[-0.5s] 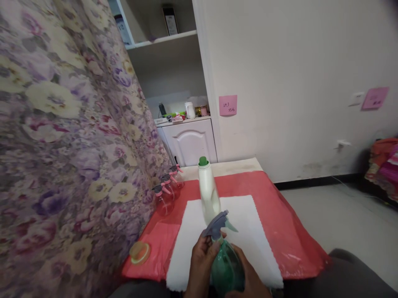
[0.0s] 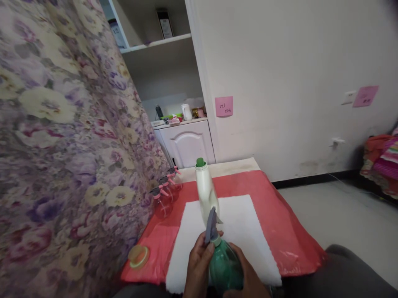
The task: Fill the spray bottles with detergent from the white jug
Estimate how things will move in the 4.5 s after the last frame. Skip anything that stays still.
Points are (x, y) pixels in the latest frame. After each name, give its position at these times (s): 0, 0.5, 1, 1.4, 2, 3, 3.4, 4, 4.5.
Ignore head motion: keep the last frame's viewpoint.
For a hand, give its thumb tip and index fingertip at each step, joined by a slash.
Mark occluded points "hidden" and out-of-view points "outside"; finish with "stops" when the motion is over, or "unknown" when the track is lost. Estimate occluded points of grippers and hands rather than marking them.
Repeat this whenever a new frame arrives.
green translucent spray bottle: (225, 267) (225, 265) (227, 263) (225, 260) (221, 257) (219, 259) (219, 261) (227, 254) (228, 252)
grey and green spray head with tube: (212, 226) (210, 226) (209, 225) (196, 223) (189, 227) (178, 227) (178, 227) (146, 229) (160, 229)
left hand: (214, 242)/(216, 232) (218, 239)/(216, 231) (217, 236)/(215, 229) (205, 231)/(206, 225) (197, 232)/(198, 225) (182, 230)/(183, 223) (183, 229)/(183, 223) (151, 232)/(148, 234) (160, 229)/(162, 229)
right hand: outside/(223, 244) outside/(224, 243) (224, 297)/(228, 242) (246, 261)/(221, 254) (245, 260)/(225, 248) (241, 277)/(226, 248) (239, 280)/(228, 249) (239, 262)/(236, 245) (239, 259)/(237, 245)

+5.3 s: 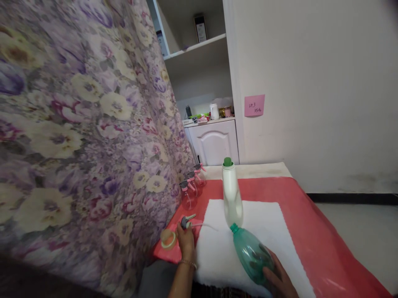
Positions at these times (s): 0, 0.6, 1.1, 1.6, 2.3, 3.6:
green translucent spray bottle: (253, 256) (252, 251) (250, 251) (235, 242) (237, 244) (235, 239)
white detergent jug with green spout: (232, 194) (232, 194) (232, 194) (232, 194) (231, 195) (285, 224)
right hand: (267, 265)/(262, 249) (267, 264)/(262, 248) (266, 271)/(259, 246) (268, 259)/(263, 248) (224, 202)/(226, 200) (290, 230)/(298, 242)

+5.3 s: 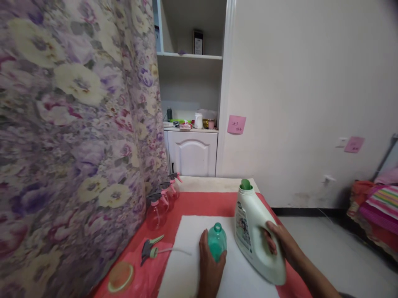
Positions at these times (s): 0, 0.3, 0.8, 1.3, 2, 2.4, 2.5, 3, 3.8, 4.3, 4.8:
white detergent jug with green spout: (257, 233) (254, 229) (251, 227) (256, 233) (263, 242) (267, 246) (267, 246) (274, 246) (274, 241) (277, 240) (277, 238)
left hand: (218, 251)/(206, 232) (217, 251)/(208, 233) (215, 237)/(214, 221) (219, 230)/(221, 222) (218, 231)/(221, 226) stops
right hand: (267, 220)/(266, 239) (261, 213)/(260, 230) (256, 210)/(257, 228) unknown

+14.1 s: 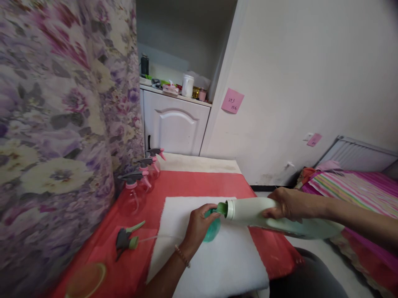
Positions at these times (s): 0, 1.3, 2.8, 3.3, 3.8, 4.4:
white detergent jug with green spout: (274, 215) (271, 229) (231, 191) stops
left hand: (218, 214)/(220, 209) (217, 213)/(218, 208) (204, 218)/(197, 205) (197, 271)/(200, 248) (200, 267)/(198, 244) (202, 268)/(197, 245)
right hand: (264, 215)/(276, 218) (264, 220)/(277, 227) (256, 221)/(253, 215) (253, 257)/(249, 249) (246, 279)/(242, 273) (247, 282)/(243, 277)

